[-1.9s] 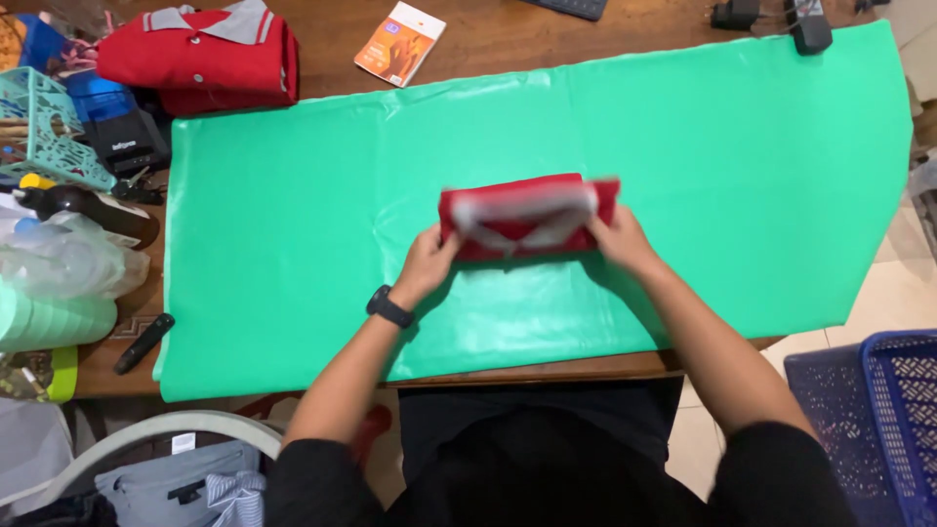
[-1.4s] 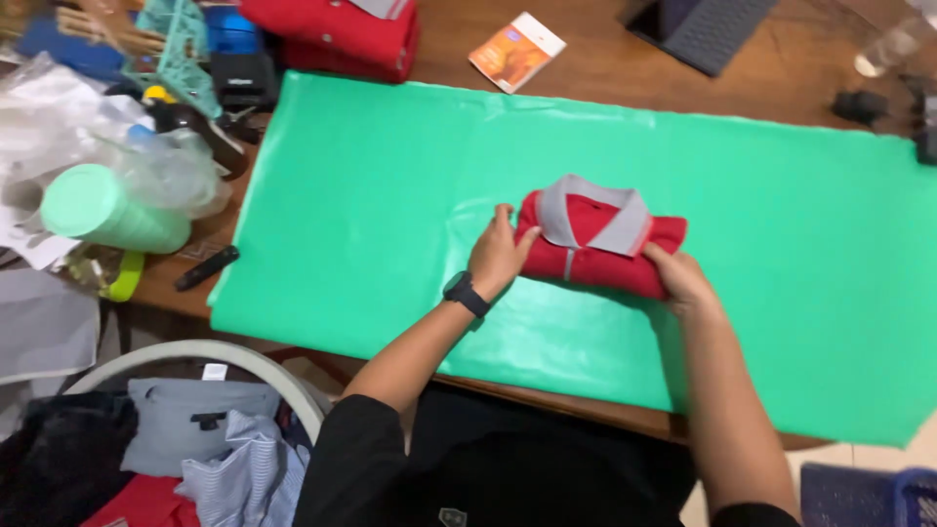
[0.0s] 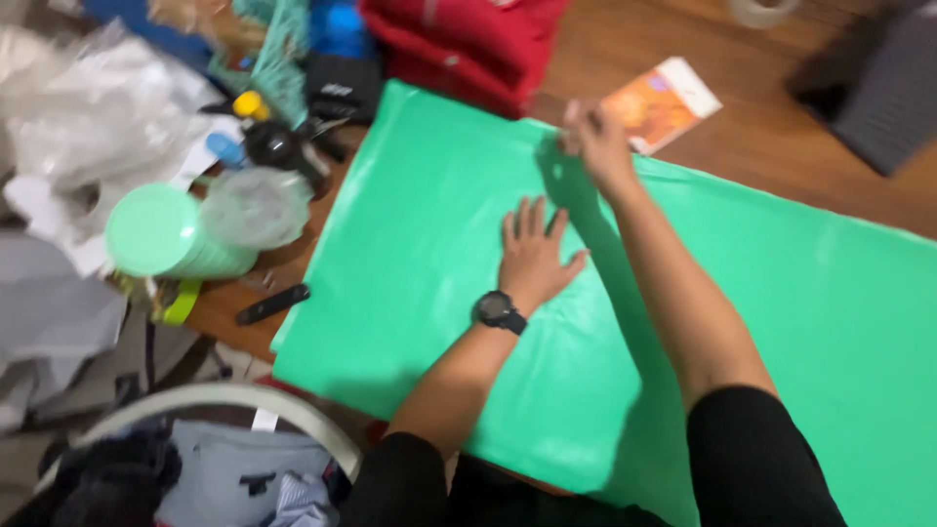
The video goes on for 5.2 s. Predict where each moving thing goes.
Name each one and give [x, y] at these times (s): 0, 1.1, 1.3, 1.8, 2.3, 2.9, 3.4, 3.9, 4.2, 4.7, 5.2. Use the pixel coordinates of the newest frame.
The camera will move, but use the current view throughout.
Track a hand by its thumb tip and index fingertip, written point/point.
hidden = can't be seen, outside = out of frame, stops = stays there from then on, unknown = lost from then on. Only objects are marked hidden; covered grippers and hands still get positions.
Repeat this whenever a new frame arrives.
red polo shirt with striped grey collar: outside outside outside outside outside outside [478, 327] [616, 329] [668, 363] [731, 417] [631, 393]
left hand: [582, 256]/[563, 213] [700, 331]/[706, 327] [685, 347]/[695, 341] outside/[316, 520] outside outside outside [653, 423]/[627, 363] [689, 413]/[685, 408] [470, 380]/[448, 356] [659, 408]/[641, 307]
right hand: [574, 112]/[573, 123] [741, 364]/[776, 343] [743, 366]/[778, 345] [524, 355]/[518, 343] [333, 511]/[318, 507] [382, 508]/[366, 493] [559, 387]/[554, 336] [782, 354]/[795, 356] [777, 380]/[773, 374] outside [786, 507]/[856, 427]

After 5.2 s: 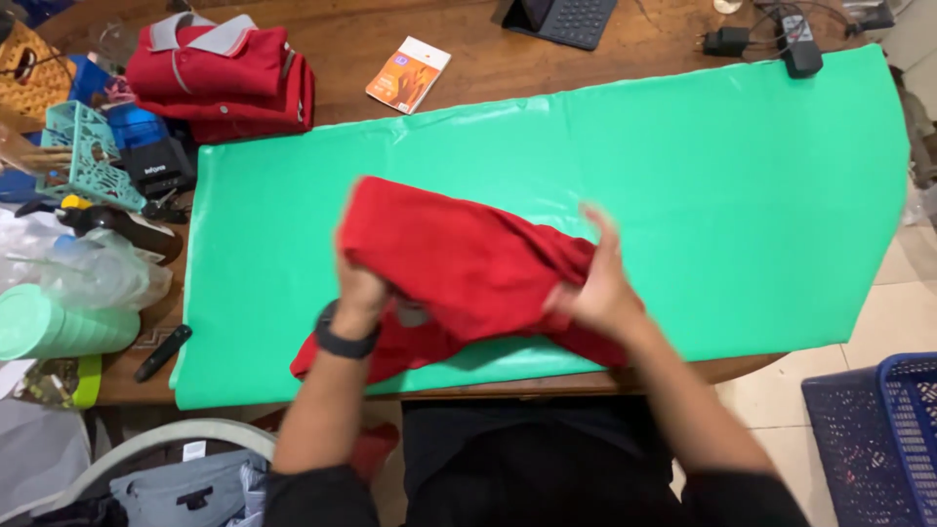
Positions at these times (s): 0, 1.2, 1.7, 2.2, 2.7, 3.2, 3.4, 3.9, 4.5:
red polo shirt with striped grey collar: [461, 278] [499, 275] [487, 279] [511, 280] [530, 191] [550, 201] [555, 214] [550, 224] [548, 254]
left hand: [424, 259]/[373, 193] [341, 217]/[347, 209] [342, 207]/[346, 207] [357, 214]/[369, 216] [344, 197]/[319, 205] [317, 384]/[318, 390] [349, 336]/[338, 341] [348, 300]/[363, 302] [361, 319]/[331, 313]
right hand: [547, 287]/[575, 210] [685, 127]/[703, 140] [644, 224]/[664, 212] [695, 195]/[701, 199] [675, 168]/[716, 186] [758, 244]/[775, 247] [739, 283]/[758, 302] [753, 273]/[765, 292] [757, 275]/[785, 261]

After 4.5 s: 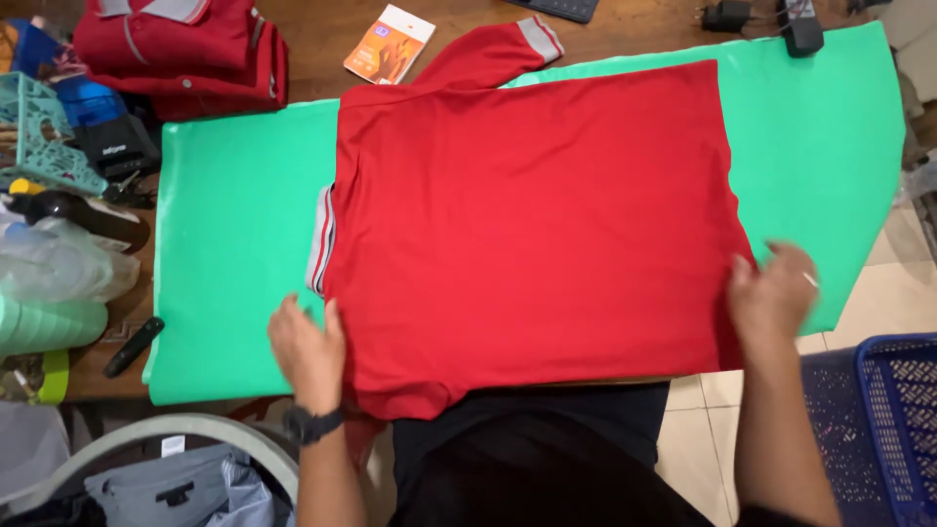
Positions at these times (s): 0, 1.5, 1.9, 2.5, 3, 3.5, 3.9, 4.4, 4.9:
red polo shirt with striped grey collar: [530, 234] [528, 220] [538, 245] [550, 236] [551, 247] [529, 247] [543, 251] stops
left hand: [333, 302]/[302, 295] [340, 81]/[336, 72] [386, 177]/[358, 172] [457, 205]/[458, 200] [369, 203]/[346, 204] [342, 234]/[340, 250] [385, 204]/[379, 185] [380, 192]/[387, 181] [388, 215]/[382, 191]
right hand: [739, 257]/[767, 243] [708, 72]/[708, 54] [709, 181]/[706, 159] [649, 188]/[656, 154] [662, 188]/[661, 155] [721, 182]/[714, 176] [628, 175]/[638, 142] [467, 248]/[454, 236] [667, 196]/[672, 198]

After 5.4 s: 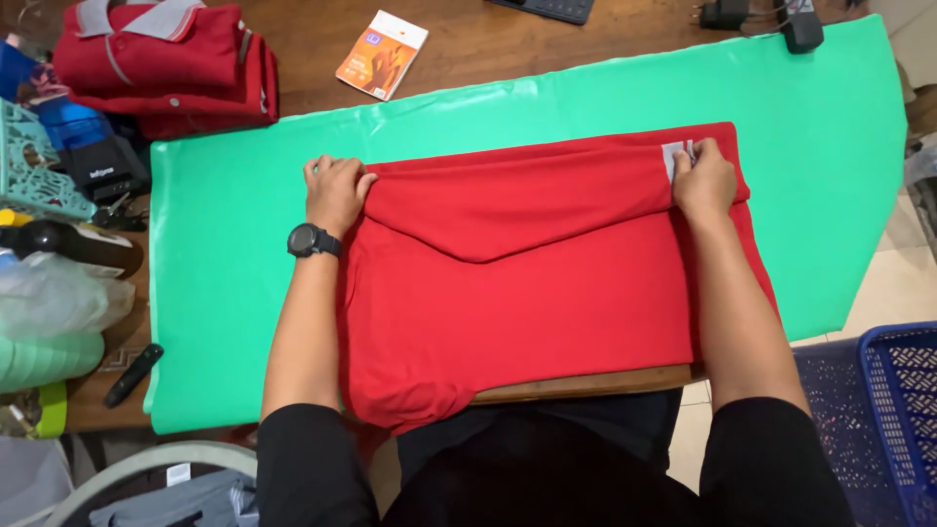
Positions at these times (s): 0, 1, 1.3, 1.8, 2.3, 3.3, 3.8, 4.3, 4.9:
red polo shirt with striped grey collar: [545, 263] [543, 249] [547, 250] [528, 221] [535, 206] [535, 205] [545, 195] [536, 198] [524, 201]
left hand: [376, 174]/[363, 174] [369, 336]/[341, 349] [358, 375]/[342, 402] [292, 260]/[301, 263] [375, 335]/[345, 344] [415, 251]/[394, 231] [452, 254]/[417, 215] [444, 252]/[413, 226] [443, 253]/[410, 237]
right hand: [676, 150]/[694, 149] [719, 279]/[761, 285] [753, 304]/[770, 307] [816, 193]/[793, 210] [736, 186]/[742, 177] [582, 159]/[594, 136] outside unknown

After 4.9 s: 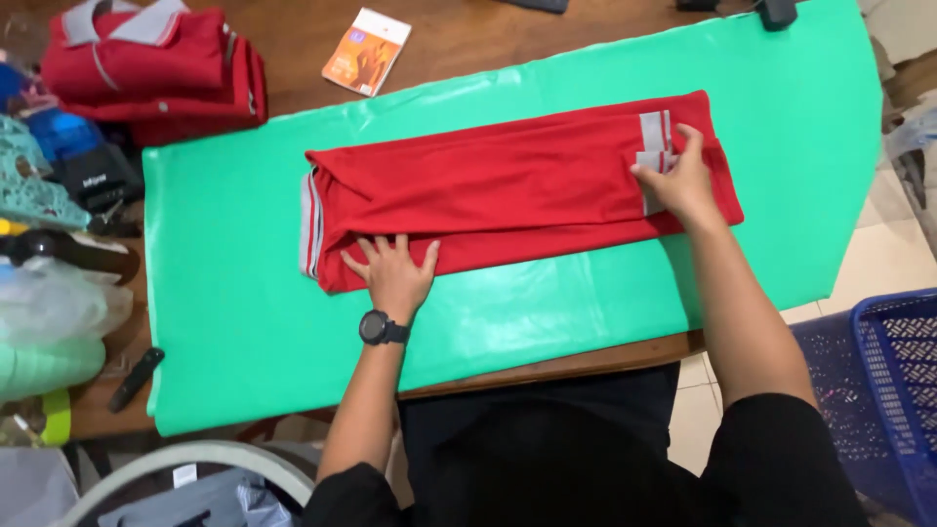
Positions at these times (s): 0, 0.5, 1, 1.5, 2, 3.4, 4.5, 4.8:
red polo shirt with striped grey collar: [515, 190] [523, 191] [522, 192] [510, 199] [478, 196] [406, 192] [511, 235] [504, 219]
left hand: [437, 244]/[403, 230] [429, 242]/[398, 226] [428, 241]/[407, 231] [425, 243]/[404, 230] [423, 245]/[404, 231] [345, 183]/[313, 162] [446, 200]/[436, 202] [461, 181]/[451, 165]
right hand: [635, 164]/[680, 125] [658, 141]/[675, 109] [665, 158]/[698, 127] [666, 158]/[684, 146] [570, 160]/[579, 153] [426, 186]/[459, 176] [539, 194]/[579, 170] [528, 174]/[529, 159]

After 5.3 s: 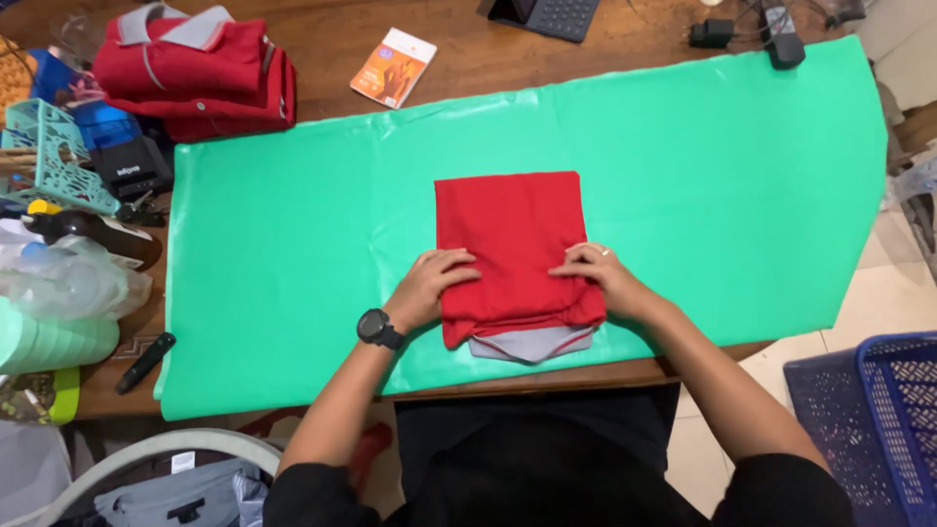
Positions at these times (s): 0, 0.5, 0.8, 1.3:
red polo shirt with striped grey collar: [515, 261] [519, 221] [519, 216] [518, 208]
left hand: [468, 302]/[480, 277] [458, 218]/[459, 238] [456, 217]/[454, 231] [446, 210]/[435, 220]
right hand: [568, 295]/[553, 274] [570, 211]/[573, 224] [579, 193]/[592, 222] [550, 184]/[547, 189]

